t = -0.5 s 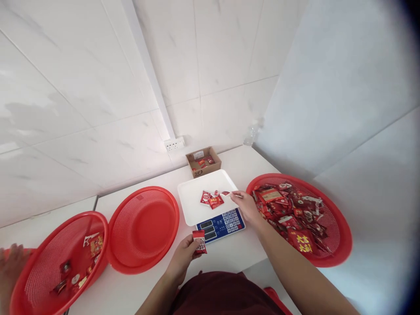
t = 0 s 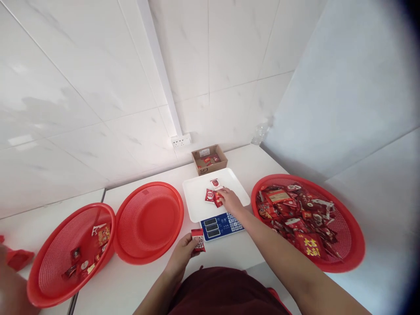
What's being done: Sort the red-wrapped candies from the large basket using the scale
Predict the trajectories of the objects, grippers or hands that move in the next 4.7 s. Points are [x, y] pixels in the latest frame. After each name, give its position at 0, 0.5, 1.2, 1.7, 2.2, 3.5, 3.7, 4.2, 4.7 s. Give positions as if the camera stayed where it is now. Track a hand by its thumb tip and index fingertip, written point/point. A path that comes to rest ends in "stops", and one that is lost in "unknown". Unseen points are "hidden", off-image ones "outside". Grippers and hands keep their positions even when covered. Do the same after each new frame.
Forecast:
red packet with white printed label: [198, 241] [213, 244] [226, 252] [234, 238] [275, 224] [270, 223] stops
red packet with white logo and edges: [210, 195] [210, 195] [210, 195] [210, 195] [209, 194] [165, 214] [151, 235] stops
left hand: [200, 236]/[203, 236] [216, 249]/[215, 246] [228, 252]/[221, 257] [228, 228]/[224, 240] [209, 197]/[205, 195] [166, 214]/[162, 212] [185, 208]/[185, 204] [217, 199]/[216, 201] [207, 201]/[208, 198]
right hand: [222, 198]/[216, 191] [229, 241]/[225, 237] [222, 244]/[224, 253] [236, 229]/[236, 237] [276, 218]/[276, 225] [272, 219]/[272, 227] [272, 219]/[272, 225] stops

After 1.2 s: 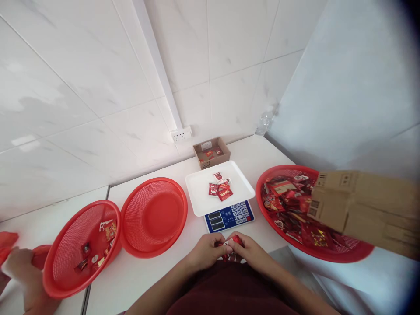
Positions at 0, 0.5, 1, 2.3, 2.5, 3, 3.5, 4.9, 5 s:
red packet with white printed label: [231, 247] [239, 232] [281, 217] [276, 216] stops
red packet with white logo and edges: [213, 189] [213, 189] [213, 189] [168, 209] [156, 231] stops
red packet with a line of pale text: [225, 193] [225, 193] [225, 193] [225, 193] [225, 193] [225, 193] [217, 196] [176, 203] [184, 200]
small red and gold candy: [222, 186] [222, 186] [222, 186] [222, 186] [222, 186] [222, 186] [217, 187] [173, 200] [170, 201]
left hand: [234, 247]/[226, 251] [233, 223]/[229, 234] [212, 191]/[208, 190] [170, 210]/[166, 208] [188, 203]/[188, 199] [220, 193]/[219, 195] [210, 195]/[212, 193] [179, 202]/[180, 198] [186, 199]/[187, 195]
right hand: [227, 239]/[229, 248] [241, 223]/[241, 231] [283, 211]/[282, 217] [278, 212]/[278, 219] [278, 211]/[277, 217] stops

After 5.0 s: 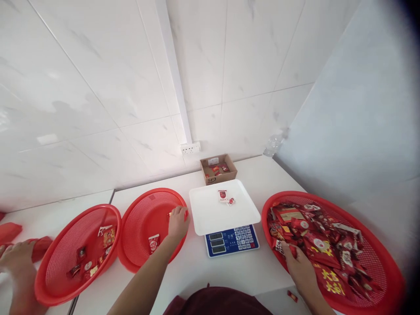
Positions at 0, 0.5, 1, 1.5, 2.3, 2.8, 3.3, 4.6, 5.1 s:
red packet with white printed label: [280, 247] [280, 246] [280, 246] [277, 243] [240, 264] [225, 233] [208, 200] stops
small white and red candy: [232, 201] [235, 202] [204, 215] [173, 228] stops
white packet with red picture: [222, 194] [222, 194] [193, 201] [164, 233] stops
large red packet with yellow characters: hidden hidden hidden hidden hidden hidden [314, 253] [232, 252] [223, 208]
left hand: [188, 214]/[189, 209] [234, 206]/[235, 201] [194, 200]/[195, 200] [197, 231]/[197, 225] [242, 267]/[232, 265] [222, 233]/[217, 235] [221, 238]/[220, 238] [227, 256]/[224, 249] [207, 255]/[206, 252]
right hand: [282, 242]/[282, 247] [283, 241]/[281, 246] [282, 242]/[281, 246] [277, 241]/[275, 242] [243, 260]/[244, 269] [253, 259]/[248, 256] [306, 251]/[317, 240] [237, 245]/[236, 247] [255, 228]/[253, 221]

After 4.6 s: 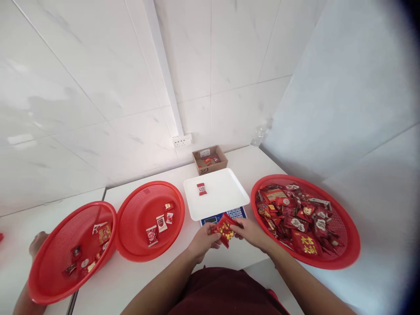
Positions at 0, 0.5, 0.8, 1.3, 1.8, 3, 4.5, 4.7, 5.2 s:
large red packet with yellow characters: [226, 230] [217, 194] [217, 194] [217, 194] [217, 194] [217, 194] [217, 189] [216, 188] [220, 188]
left hand: [222, 233]/[219, 228] [204, 235]/[202, 233] [206, 237]/[205, 235] [215, 246]/[214, 244] [214, 244]/[213, 242] [213, 244]/[211, 243] [205, 242]/[203, 240] stops
right hand: [230, 223]/[229, 226] [245, 208]/[243, 203] [271, 222]/[271, 220] [278, 221]/[277, 216] [285, 217]/[281, 217] [268, 206]/[270, 206] [222, 196]/[214, 191] [220, 193]/[214, 190] [204, 202]/[199, 193]

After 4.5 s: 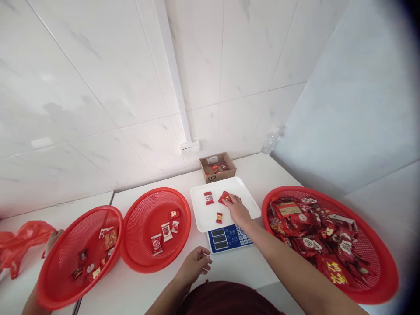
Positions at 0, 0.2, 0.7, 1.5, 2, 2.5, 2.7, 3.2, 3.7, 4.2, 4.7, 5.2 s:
dark red candy packet: hidden hidden hidden hidden hidden hidden [308, 238] [227, 263] [234, 278] [240, 220] [238, 209] [241, 210]
left hand: [212, 258]/[211, 255] [212, 257]/[210, 255] [210, 256]/[209, 255] [224, 266]/[221, 262] [227, 271]/[223, 267] [227, 271]/[223, 267] [228, 269]/[223, 265] [230, 258]/[226, 257] [233, 264]/[226, 265] [226, 263]/[223, 261] [220, 264]/[217, 262] [219, 264]/[216, 261]
right hand: [230, 207]/[222, 200] [228, 204]/[222, 200] [211, 212]/[206, 202] [318, 249]/[313, 240] [316, 240]/[313, 231] [310, 233]/[309, 218] [313, 230]/[309, 222] [235, 280]/[227, 279] [229, 267]/[232, 271] [239, 221]/[237, 223] [235, 218]/[238, 205] [235, 215]/[236, 208]

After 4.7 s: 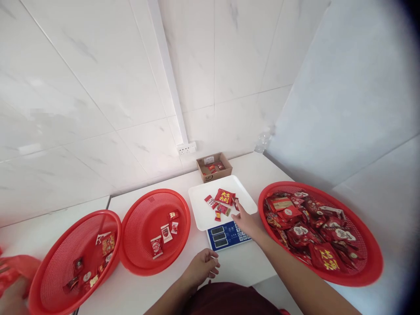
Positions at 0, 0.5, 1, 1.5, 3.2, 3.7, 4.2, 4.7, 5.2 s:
left hand: [221, 260]/[218, 258] [220, 259]/[217, 258] [221, 259]/[218, 257] [221, 260]/[219, 257] [220, 257]/[216, 256] [219, 257]/[216, 256] [219, 223]/[219, 220] [215, 217]/[215, 209] [223, 217]/[226, 207]
right hand: [233, 215]/[235, 202] [234, 212]/[234, 206] [238, 213]/[237, 206] [285, 233]/[286, 226] [292, 224]/[289, 212] [287, 230]/[284, 224] [286, 237]/[282, 233] stops

